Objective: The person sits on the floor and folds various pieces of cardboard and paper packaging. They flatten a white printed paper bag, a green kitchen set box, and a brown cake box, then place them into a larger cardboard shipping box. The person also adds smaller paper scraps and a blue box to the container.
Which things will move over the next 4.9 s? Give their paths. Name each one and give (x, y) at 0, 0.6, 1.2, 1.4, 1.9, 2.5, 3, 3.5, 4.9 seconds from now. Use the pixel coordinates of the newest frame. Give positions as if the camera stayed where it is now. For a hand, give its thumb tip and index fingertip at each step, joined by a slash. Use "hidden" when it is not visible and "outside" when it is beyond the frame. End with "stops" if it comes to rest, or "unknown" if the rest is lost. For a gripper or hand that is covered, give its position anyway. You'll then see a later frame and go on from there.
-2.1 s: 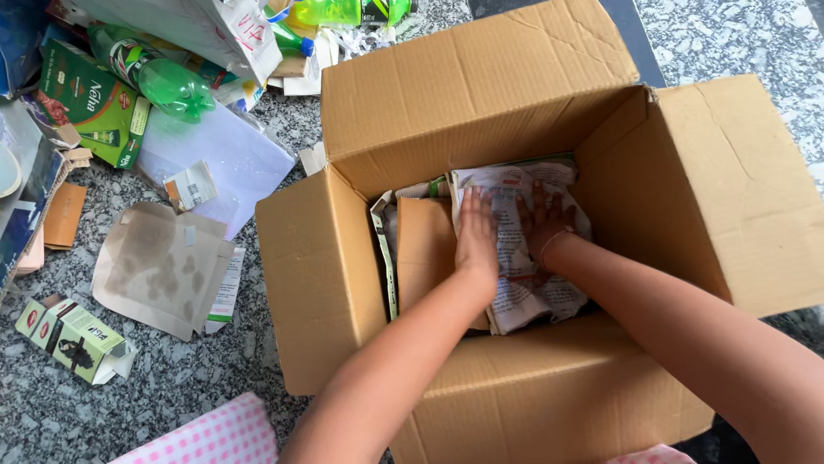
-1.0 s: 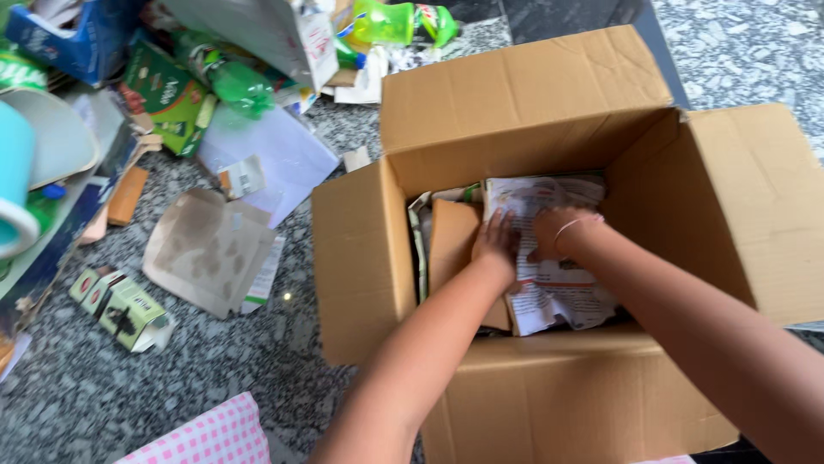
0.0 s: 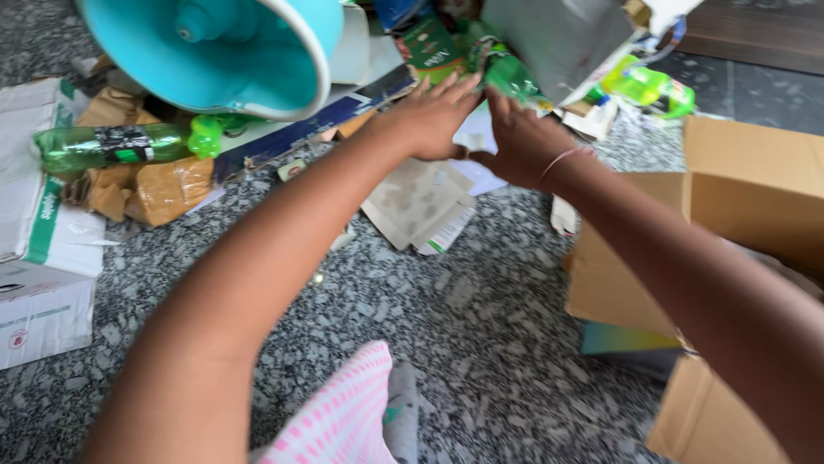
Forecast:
flattened teal and pink cake box with stained brown inside: (415, 200) (413, 204) (433, 219) (458, 261) (471, 257) (480, 251) (482, 252) (487, 251) (493, 259)
left hand: (465, 162)/(479, 90) (355, 209)/(350, 175) (359, 191)/(346, 163) (355, 205)/(339, 195) (418, 272)/(413, 285) (431, 276)/(433, 292) (426, 282)/(437, 292) (440, 287)/(432, 288) (430, 285)/(432, 288)
right hand: (467, 158)/(494, 84) (446, 216)/(470, 214) (482, 220)/(483, 217) (514, 255)/(513, 250) (476, 278)/(488, 261) (446, 291)/(443, 286) (453, 286)/(455, 288) (446, 296)/(448, 293) (442, 284)/(442, 281)

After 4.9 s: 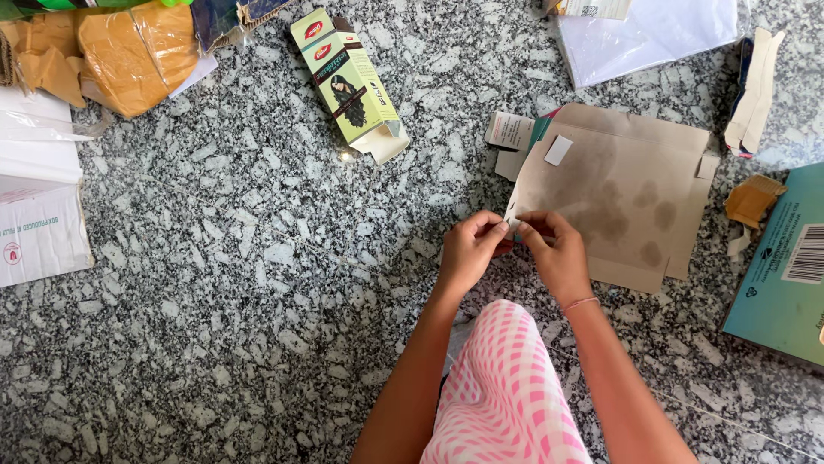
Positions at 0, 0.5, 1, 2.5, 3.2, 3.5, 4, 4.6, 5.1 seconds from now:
flattened teal and pink cake box with stained brown inside: (613, 193) (591, 183) (595, 176) (580, 247) (586, 214) (578, 217) (588, 216) (593, 209) (547, 200)
left hand: (504, 225)/(506, 227) (497, 220)/(492, 228) (498, 191)/(479, 177) (506, 180)/(501, 174) (523, 181)/(521, 151) (544, 219)/(538, 169) (554, 221)/(524, 146) (565, 221)/(538, 144) (500, 164)/(505, 154)
right hand: (523, 226)/(523, 219) (520, 240)/(524, 236) (524, 229)/(534, 219) (557, 172)/(546, 172) (525, 240)/(540, 181) (585, 209)/(620, 178) (641, 227)/(696, 233) (629, 221)/(634, 211) (500, 202)/(523, 168)

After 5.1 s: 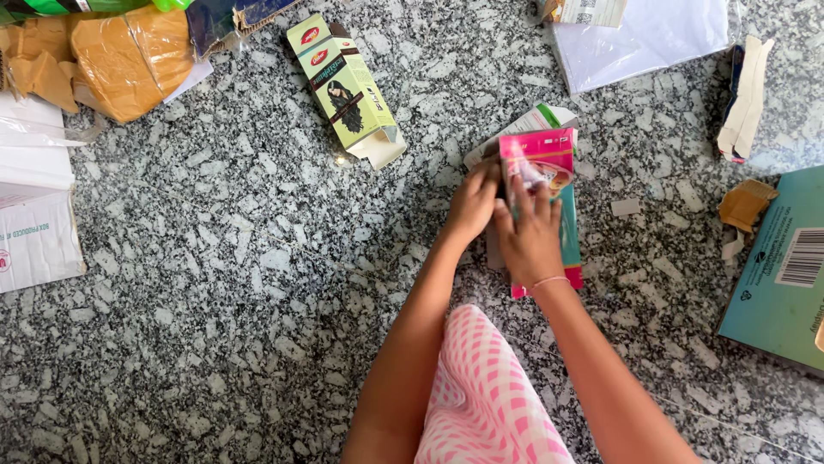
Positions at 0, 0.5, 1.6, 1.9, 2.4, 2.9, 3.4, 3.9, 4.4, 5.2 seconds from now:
flattened teal and pink cake box with stained brown inside: (543, 206) (525, 211) (536, 233) (533, 228) (555, 198) outside hidden outside outside outside
left hand: (497, 170)/(501, 160) (490, 173)/(480, 156) (523, 189)/(527, 186) (522, 181)/(521, 180) (534, 168)/(512, 147) (774, 38)/(727, 45) outside outside outside outside
right hand: (497, 208)/(520, 174) (542, 214)/(578, 194) (588, 202)/(582, 196) (594, 192)/(586, 190) (619, 149)/(613, 141) outside unknown

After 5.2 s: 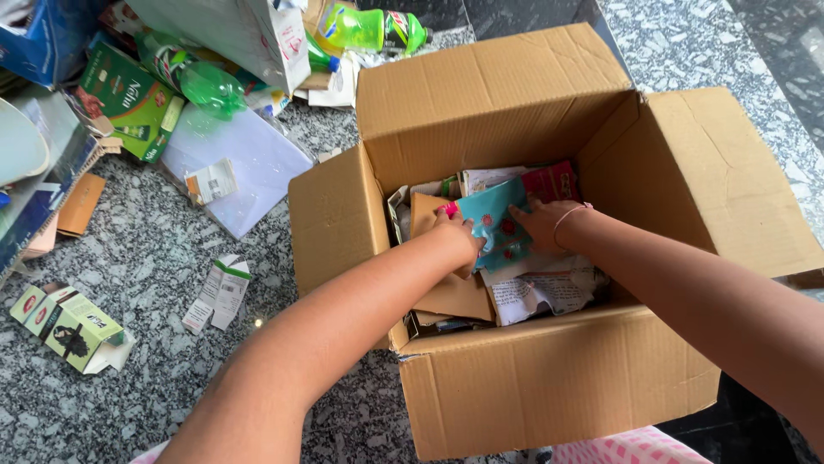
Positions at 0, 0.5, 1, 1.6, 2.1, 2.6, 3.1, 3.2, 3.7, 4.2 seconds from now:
small flattened white carton with green stripe: (218, 294) (218, 294) (218, 294) (218, 294) (244, 287) (192, 220) (356, 130) (411, 135) (449, 178) (431, 195)
left hand: (464, 276)/(479, 240) (440, 213)/(452, 145) (215, 236)/(225, 162) (188, 260)/(174, 201) (184, 280)/(176, 221) (197, 209)/(207, 181) (362, 54)/(379, 13) (424, 50)/(435, 12) (441, 191)/(437, 128) (405, 183)/(416, 134)
right hand: (530, 248)/(513, 210) (444, 132)/(446, 121) (188, 177)/(155, 144) (229, 278)/(216, 224) (254, 282)/(280, 264) (201, 200)/(210, 178) (377, 32)/(390, 19) (433, 42)/(445, 30) (472, 160)/(472, 145) (447, 193)/(453, 168)

